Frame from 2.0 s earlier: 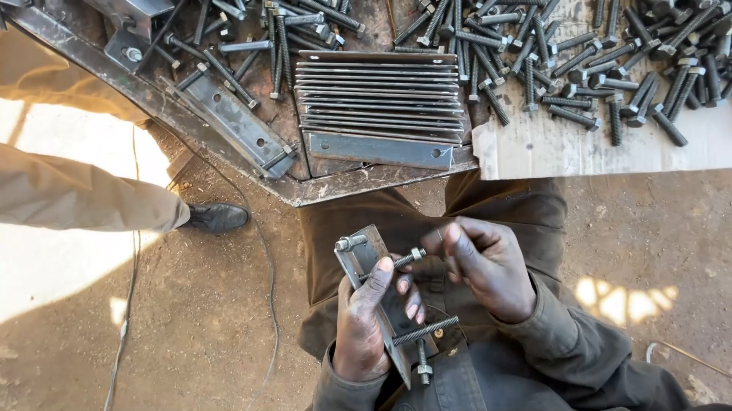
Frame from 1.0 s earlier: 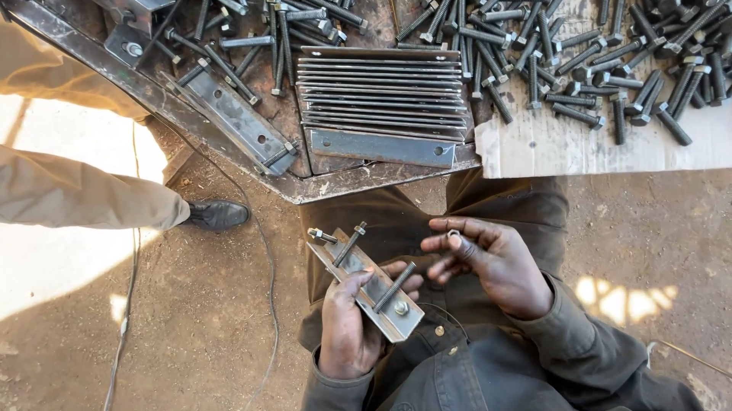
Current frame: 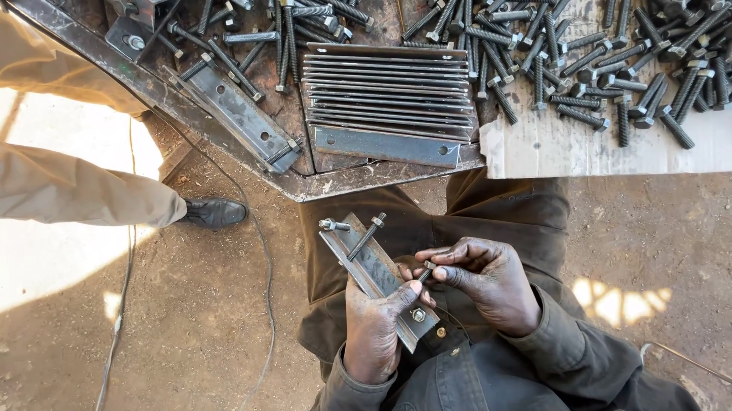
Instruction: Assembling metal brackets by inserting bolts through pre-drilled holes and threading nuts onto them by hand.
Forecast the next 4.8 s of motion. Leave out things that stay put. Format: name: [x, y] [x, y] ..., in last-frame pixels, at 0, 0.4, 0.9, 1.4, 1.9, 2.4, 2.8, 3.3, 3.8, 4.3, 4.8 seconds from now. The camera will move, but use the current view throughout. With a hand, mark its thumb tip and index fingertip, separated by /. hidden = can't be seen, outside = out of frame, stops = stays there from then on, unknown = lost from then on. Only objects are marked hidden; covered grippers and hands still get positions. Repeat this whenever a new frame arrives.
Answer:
steel angle bracket with bolts: [380, 280] [382, 282] [386, 277] [379, 276] [373, 277] [374, 277] [374, 278] [374, 277] [374, 277] [375, 267] outside
small hex nut: [377, 221] [383, 222] [412, 240] [403, 235] [399, 238] [402, 239] [401, 239] [402, 238] [404, 241] [395, 222] hidden
small hex nut: [430, 266] [436, 269] [445, 275] [443, 271] [439, 278] [440, 278] [439, 283] [435, 279] [434, 285] [427, 267] hidden
left hand: [422, 281]/[399, 267] [425, 286]/[398, 268] [437, 288]/[418, 278] [430, 287]/[406, 273] [426, 290]/[408, 277] [426, 291]/[404, 276] [425, 294]/[404, 276] [426, 289]/[397, 268] [428, 292]/[402, 276] [415, 284]/[387, 250] outside
right hand: [432, 273]/[442, 272] [432, 279]/[429, 256] [437, 261]/[438, 264] [461, 259]/[431, 260] [464, 252]/[474, 301] [446, 263]/[431, 247] [438, 290]/[434, 277] [450, 291]/[443, 217] [439, 292]/[425, 243] [460, 247]/[454, 257] [462, 249]/[457, 261]

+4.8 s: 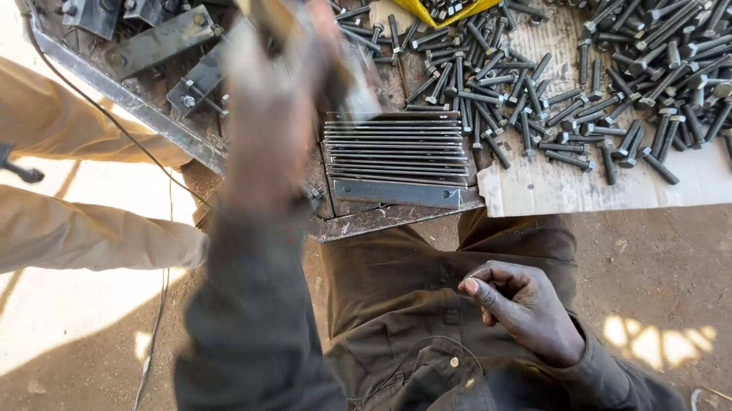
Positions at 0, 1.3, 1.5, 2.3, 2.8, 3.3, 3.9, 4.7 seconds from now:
steel angle bracket with bolts: hidden [293, 261] [334, 279] [321, 311] [214, 373] [379, 275] [360, 282] [356, 284]
long hex bolt: hidden hidden hidden [371, 56] [402, 285] hidden hidden [417, 236]
long hex bolt: hidden hidden hidden [347, 23] [404, 240] [389, 246] hidden hidden
left hand: [323, 15]/[317, 21] [283, 255]/[308, 223] [347, 281]/[330, 232] [301, 301]/[304, 276] [202, 367]/[185, 370] [356, 261]/[347, 248] [339, 262]/[341, 252] [338, 261]/[338, 254]
right hand: [467, 283]/[464, 294] [435, 137]/[448, 147] [353, 47]/[357, 46] [361, 36]/[349, 41] [404, 281]/[393, 280] [373, 248]/[379, 241] [413, 228]/[424, 230] [439, 246]/[426, 228]

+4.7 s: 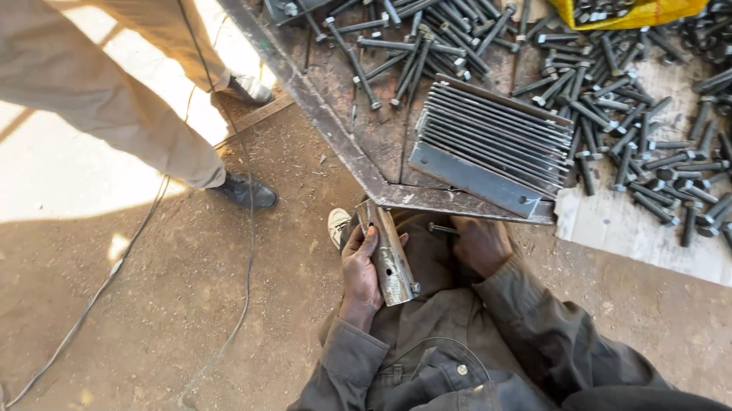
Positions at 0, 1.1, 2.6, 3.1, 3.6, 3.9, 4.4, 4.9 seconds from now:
steel angle bracket with bolts: [387, 253] [454, 289] [407, 266] [411, 307] [408, 309] [413, 319] [432, 328] [437, 333]
long hex bolt: [444, 229] [475, 259] [396, 245] [411, 255] [426, 264] [435, 270] [454, 276] [461, 288]
long hex bolt: hidden [511, 290] hidden [418, 341] [405, 345] [448, 335] [471, 344] [476, 347]
left hand: [374, 226]/[376, 218] [454, 270]/[455, 253] [405, 257]/[403, 247] [400, 262]/[413, 260] [388, 253]/[410, 247] [375, 250]/[412, 246] [387, 255]/[436, 251] [392, 261]/[439, 263]
right hand: [463, 246]/[456, 225] [513, 279]/[505, 283] [443, 319]/[429, 277] unknown

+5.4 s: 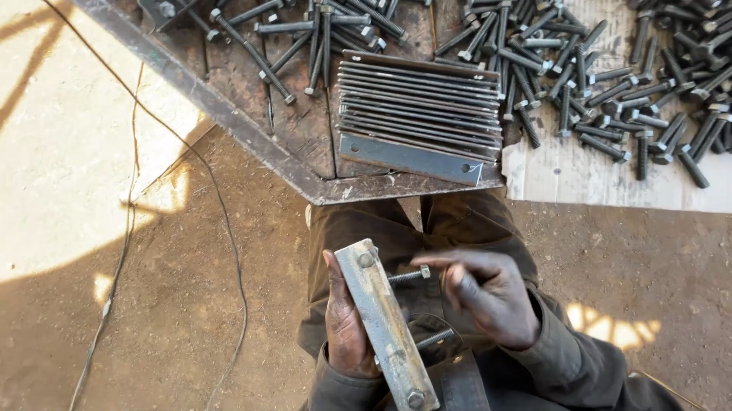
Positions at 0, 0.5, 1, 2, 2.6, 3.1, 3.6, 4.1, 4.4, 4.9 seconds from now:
steel angle bracket with bolts: [385, 328] [379, 331] [381, 332] [356, 306] [368, 312] [351, 305] [348, 307] [356, 308] [354, 305] hidden
long hex bolt: [405, 276] [398, 284] [397, 285] [353, 262] [367, 264] [354, 254] [353, 255] [361, 258] [359, 254] hidden
long hex bolt: [433, 339] [431, 349] [432, 349] [405, 311] [416, 322] [400, 314] [395, 318] [401, 322] [399, 318] hidden
small hex nut: [424, 272] [418, 280] [410, 283] [358, 258] [374, 259] [364, 249] [362, 249] [370, 251] [368, 247] hidden
small hex nut: hidden hidden hidden [423, 298] [434, 312] [419, 303] [413, 307] [418, 313] [412, 310] hidden
left hand: [322, 260]/[381, 245] [324, 262]/[380, 249] [323, 265]/[379, 249] [351, 267]/[337, 274] [366, 272]/[352, 271] [346, 262]/[339, 271] [342, 265]/[338, 263] [349, 266]/[348, 265] [346, 261]/[344, 261] outside
right hand: [451, 268]/[428, 283] [452, 278]/[426, 258] [444, 278]/[418, 276] [419, 311]/[440, 305] [433, 296]/[445, 327] [447, 303]/[429, 323] [445, 299]/[434, 316] [441, 298]/[427, 315] [430, 306]/[440, 345] [446, 283]/[444, 312]

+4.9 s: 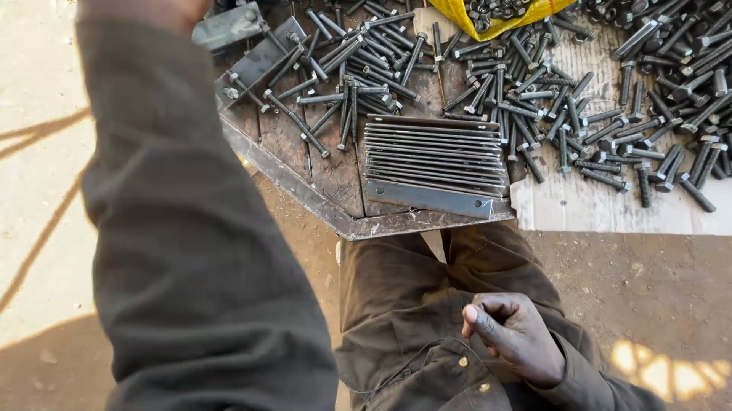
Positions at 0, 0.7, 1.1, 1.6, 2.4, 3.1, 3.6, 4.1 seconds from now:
rusty steel angle bracket: [429, 199] [429, 199] [429, 199] [420, 199] [404, 280] [396, 305] [370, 300] [389, 304]
long hex bolt: hidden hidden hidden hidden hidden hidden [368, 88] [399, 270]
long hex bolt: hidden hidden hidden hidden hidden hidden [379, 78] [423, 244]
left hand: outside [450, 202]/[434, 181] [432, 189]/[425, 216] [419, 196]/[422, 195] [395, 271]/[395, 250] [392, 289]/[400, 277] [361, 287]/[368, 264] [373, 283]/[385, 269]
right hand: [465, 309]/[466, 338] [461, 310]/[465, 337] [481, 305]/[482, 331] [497, 295]/[494, 321] [550, 183]/[559, 188] [358, 107]/[334, 62] [383, 85]/[387, 81] [420, 254]/[424, 261]

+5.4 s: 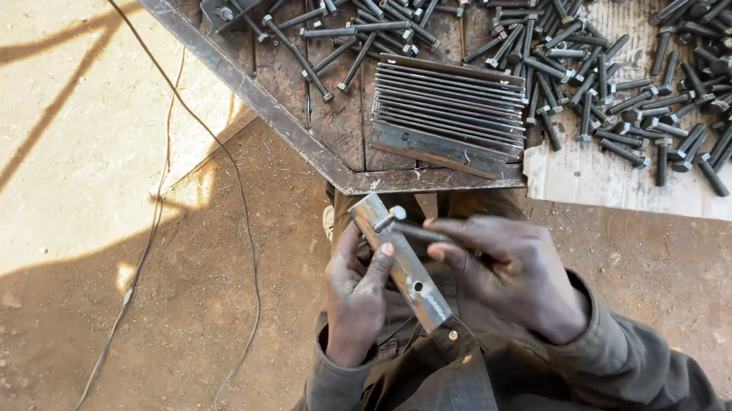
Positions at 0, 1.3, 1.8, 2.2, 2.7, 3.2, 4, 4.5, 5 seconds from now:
rusty steel angle bracket: [401, 263] [383, 280] [372, 284] [386, 311] [397, 320] [399, 317] [391, 317] [386, 320] [384, 286]
long hex bolt: [385, 223] hidden hidden [407, 251] [413, 260] [416, 261] [409, 265] [404, 267] [379, 244]
long hex bolt: [426, 235] [397, 305] [372, 317] [435, 327] [447, 334] [451, 334] [447, 341] [443, 346] [422, 284]
small hex nut: hidden hidden hidden [431, 235] [436, 251] [443, 253] [435, 258] [425, 262] [384, 242]
left hand: [392, 246]/[383, 215] [367, 241]/[372, 231] [331, 239]/[355, 223] [334, 247]/[383, 246] [342, 260]/[392, 267] [343, 257]/[386, 273] [343, 257]/[383, 270] [343, 257]/[380, 276] [348, 246]/[361, 231]

